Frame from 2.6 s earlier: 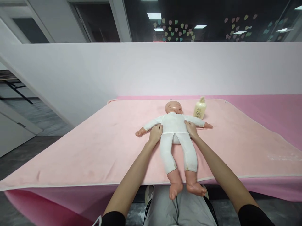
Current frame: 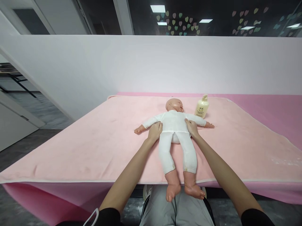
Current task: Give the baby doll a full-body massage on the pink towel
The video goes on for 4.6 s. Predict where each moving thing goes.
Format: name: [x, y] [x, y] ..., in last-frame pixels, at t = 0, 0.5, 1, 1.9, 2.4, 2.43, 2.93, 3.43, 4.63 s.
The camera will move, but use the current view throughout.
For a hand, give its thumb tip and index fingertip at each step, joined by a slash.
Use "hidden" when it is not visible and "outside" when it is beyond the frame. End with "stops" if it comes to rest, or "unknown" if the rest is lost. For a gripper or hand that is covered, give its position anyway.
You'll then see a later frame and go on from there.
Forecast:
baby doll with white cloth body: [174, 128] [174, 129] [174, 128] [174, 129] [177, 130] [177, 129] [176, 131] [176, 133] [175, 135]
left hand: [162, 123]/[163, 129] [162, 123]/[163, 129] [162, 123]/[163, 129] [162, 123]/[161, 129] [174, 109]/[173, 105] [174, 109]/[173, 104] [177, 103]/[176, 100] [170, 103]/[168, 98] [169, 103]/[170, 98]
right hand: [185, 119]/[188, 125] [185, 119]/[187, 125] [185, 119]/[188, 125] [186, 119]/[187, 127] [187, 117]/[185, 119] [187, 117]/[185, 119] [184, 106]/[182, 106] [177, 100]/[175, 102] [174, 102]/[174, 98]

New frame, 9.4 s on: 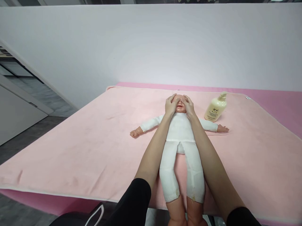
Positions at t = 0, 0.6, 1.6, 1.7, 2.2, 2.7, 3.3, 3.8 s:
left hand: [178, 99]/[177, 94] [177, 99]/[177, 94] [177, 98]/[177, 94] [176, 99]/[177, 94] [177, 98]/[176, 94] [175, 99]/[177, 94] [170, 99]/[175, 95] [164, 92]/[169, 86]
right hand: [182, 99]/[183, 95] [184, 99]/[183, 96] [181, 99]/[182, 95] [182, 98]/[182, 95] [183, 99]/[183, 95] [183, 98]/[182, 96] [186, 102]/[183, 96] [195, 93]/[191, 88]

